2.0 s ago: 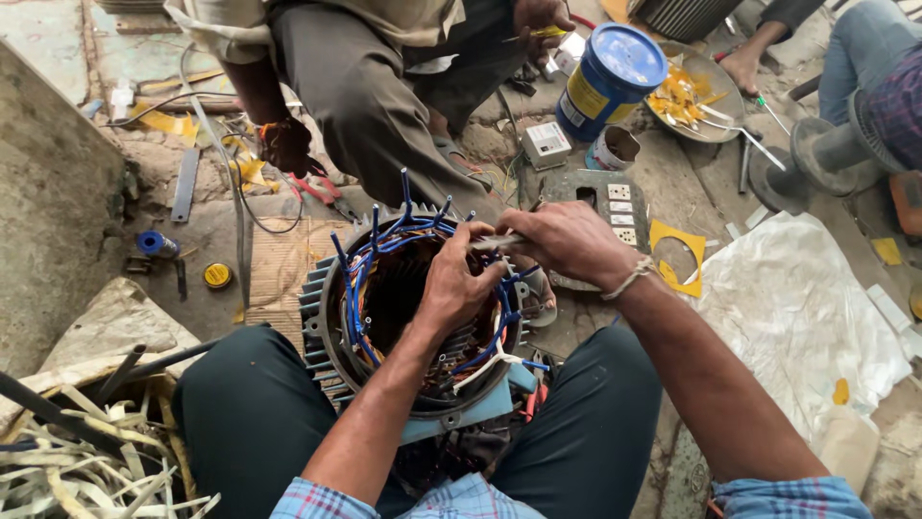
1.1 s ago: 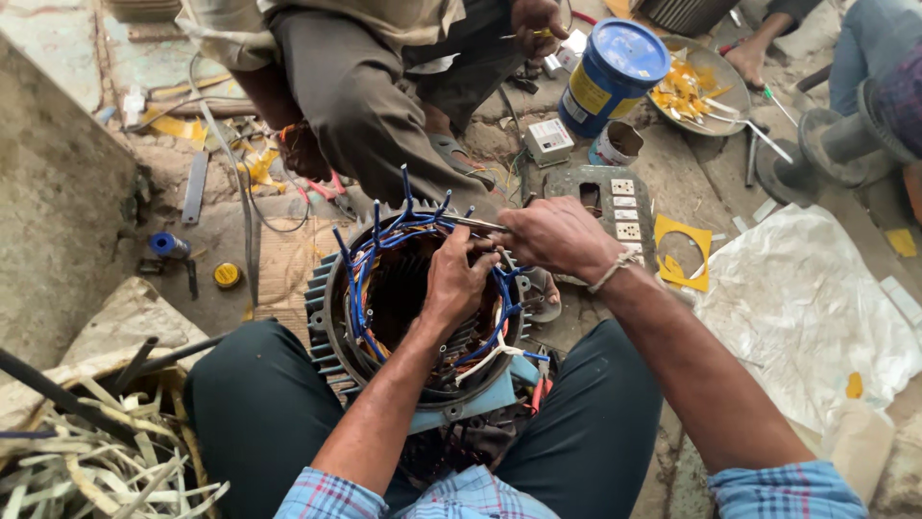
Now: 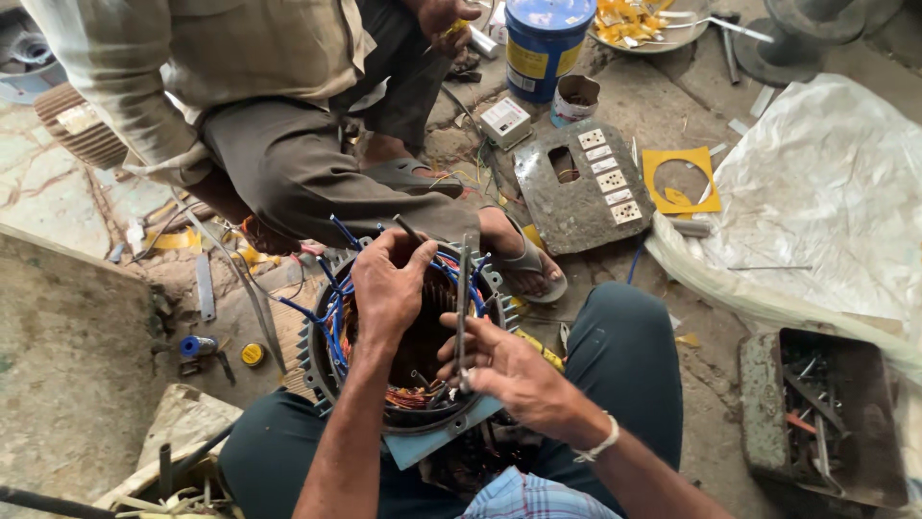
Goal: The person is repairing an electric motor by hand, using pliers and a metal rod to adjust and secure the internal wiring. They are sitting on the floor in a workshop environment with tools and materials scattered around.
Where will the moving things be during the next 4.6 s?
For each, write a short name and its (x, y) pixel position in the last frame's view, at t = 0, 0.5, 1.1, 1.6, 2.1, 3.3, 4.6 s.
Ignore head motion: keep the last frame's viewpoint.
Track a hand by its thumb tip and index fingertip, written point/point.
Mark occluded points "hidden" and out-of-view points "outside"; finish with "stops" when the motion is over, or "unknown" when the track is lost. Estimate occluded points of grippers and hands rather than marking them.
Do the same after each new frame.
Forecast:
metal scissors: (462, 303) (438, 310) (429, 273) (517, 278) (561, 262) (570, 262) (595, 284)
short black insulation sleeve: (409, 231) (386, 231) hidden hidden (501, 249) (516, 251) (514, 260)
left hand: (432, 245)/(423, 241) (421, 245)/(416, 241) (414, 242)/(411, 238) (426, 240)/(421, 236) (491, 266)/(488, 252) (485, 278)/(486, 265) (411, 376)/(414, 347)
right hand: (468, 382)/(443, 319) (432, 360)/(420, 327) (416, 320)/(406, 289) (473, 335)/(480, 294) (489, 266)/(487, 248) (505, 257)/(508, 250) (538, 272)/(539, 278)

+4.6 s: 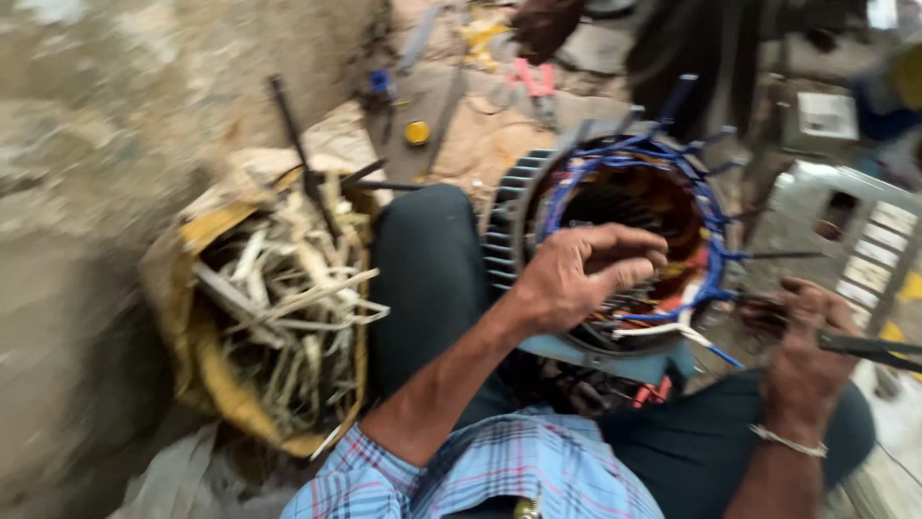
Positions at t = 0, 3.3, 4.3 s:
left hand: (645, 271)/(661, 248) (360, 449)/(363, 435) (353, 357)/(345, 328)
right hand: (807, 287)/(784, 291) (758, 366)/(754, 378) (744, 339)/(743, 355)

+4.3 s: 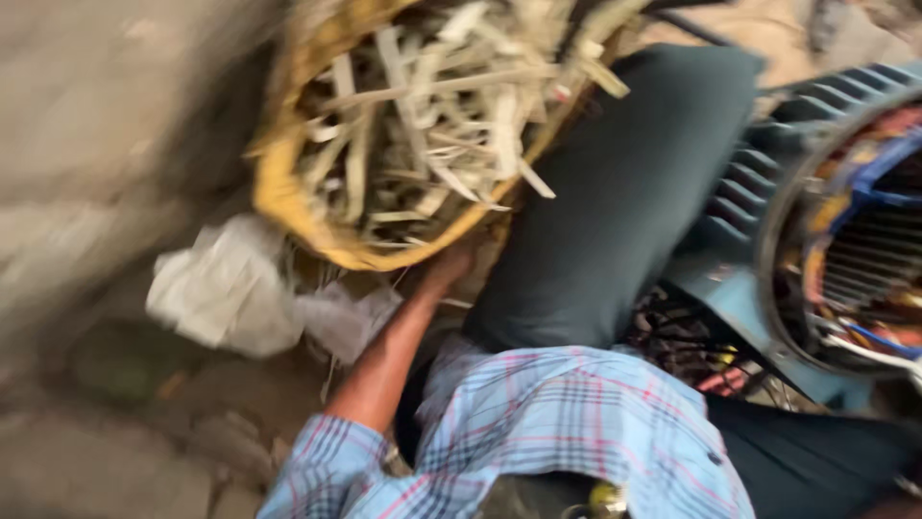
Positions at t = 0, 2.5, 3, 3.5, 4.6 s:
long black rod-like insulation sleeve: hidden hidden (199, 202) outside outside
left hand: (489, 213)/(492, 178) (327, 224)/(318, 218) (230, 208)/(230, 196) outside outside
right hand: outside/(909, 406) (847, 282)/(830, 300) unknown

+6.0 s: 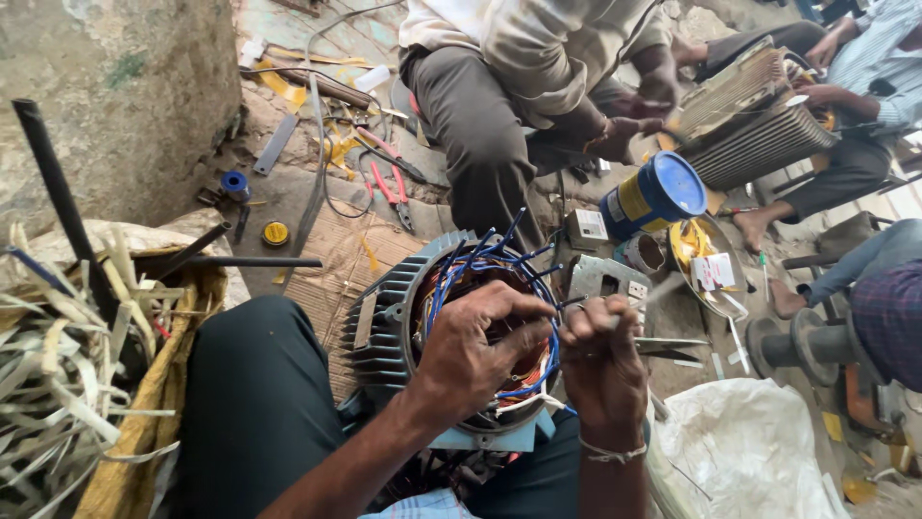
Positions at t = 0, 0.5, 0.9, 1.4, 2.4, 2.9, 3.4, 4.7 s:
metal scissors: (655, 347) (572, 265) (571, 263) (562, 265) (523, 256) (498, 238) (496, 241) (443, 246)
long black rod-like insulation sleeve: (655, 296) (670, 208) (658, 202) (657, 198) (637, 110) (569, 99) (564, 94) (495, 107)
left hand: (543, 331)/(543, 309) (459, 248)/(460, 231) (465, 253)/(469, 244) (464, 252)/(469, 242) (460, 246)/(463, 236) (453, 253)/(457, 233) (454, 256)/(454, 241) (439, 252)/(446, 237)
right hand: (638, 317)/(616, 309) (506, 232)/(502, 230) (503, 235)/(499, 232) (493, 236)/(491, 231) (470, 229)/(471, 224) (461, 224)/(468, 220) (460, 226)/(467, 225) (443, 234)/(460, 228)

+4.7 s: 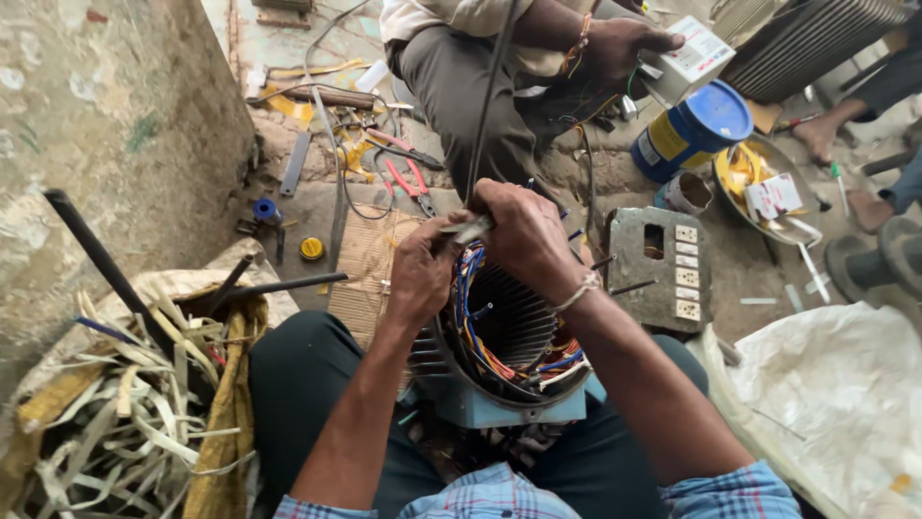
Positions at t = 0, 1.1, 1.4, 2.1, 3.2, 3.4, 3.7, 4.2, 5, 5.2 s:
metal scissors: (468, 229) (454, 229) (453, 225) (455, 226) (427, 237) (420, 245) (443, 238) (425, 200) (425, 352) (426, 358)
long black rod-like insulation sleeve: (493, 79) outside outside (434, 64) (490, 13) (466, 54) (474, 91) (463, 245) (256, 126) (256, 139)
left hand: (466, 236)/(471, 219) (463, 236)/(459, 223) (458, 234)/(457, 222) (468, 247)/(464, 231) (456, 243)/(459, 239) (465, 255)/(454, 246) (466, 246)/(456, 241) (465, 274)/(457, 238) (414, 222)/(413, 221) (412, 228)/(411, 224)
right hand: (465, 218)/(482, 208) (470, 226)/(469, 203) (460, 213)/(466, 196) (465, 223)/(478, 209) (450, 233)/(460, 223) (462, 241)/(456, 230) (471, 235)/(468, 226) (466, 226)/(467, 209) (434, 401)/(421, 347) (421, 415)/(411, 359)

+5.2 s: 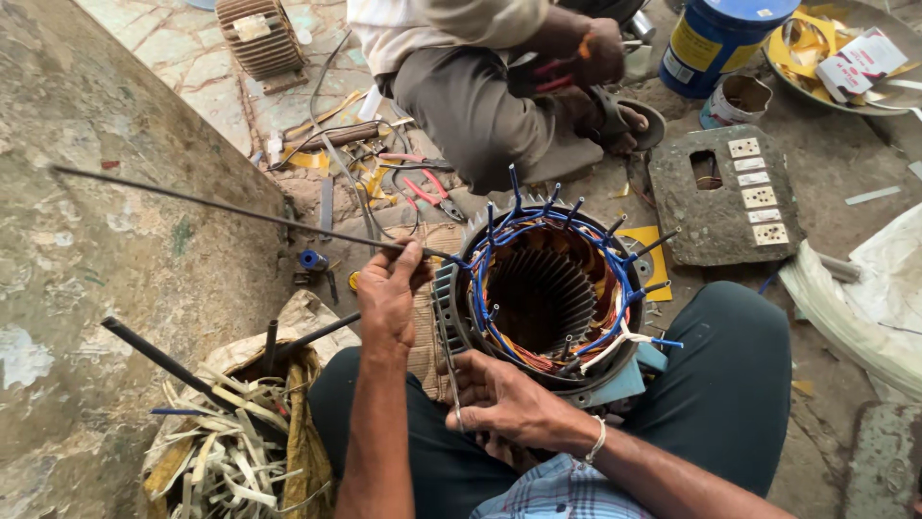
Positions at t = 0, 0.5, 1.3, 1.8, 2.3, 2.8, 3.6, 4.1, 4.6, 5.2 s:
metal scissors: (451, 368) (445, 322) (437, 289) (449, 298) (441, 298) (558, 273) (609, 263) (593, 265) (561, 294) (559, 281)
long black rod-like insulation sleeve: (252, 215) (281, 230) (245, 273) (256, 257) (251, 248) (218, 277) (626, 181) (608, 158) (611, 173) (606, 173)
left hand: (414, 245)/(414, 241) (426, 251)/(423, 242) (423, 262)/(422, 252) (434, 264)/(433, 254) (423, 270)/(425, 260) (438, 283)/(437, 275) (501, 309)/(499, 291) (501, 310)/(500, 293) (500, 304)/(498, 287) (493, 312)/(487, 297)
right hand: (453, 424)/(441, 370) (439, 378)/(435, 332) (432, 351)/(423, 307) (449, 363)/(435, 315) (441, 354)/(427, 310) (524, 312)/(524, 282) (520, 262)/(520, 258) (511, 272)/(511, 269) (496, 286)/(498, 277) (491, 286)/(493, 280)

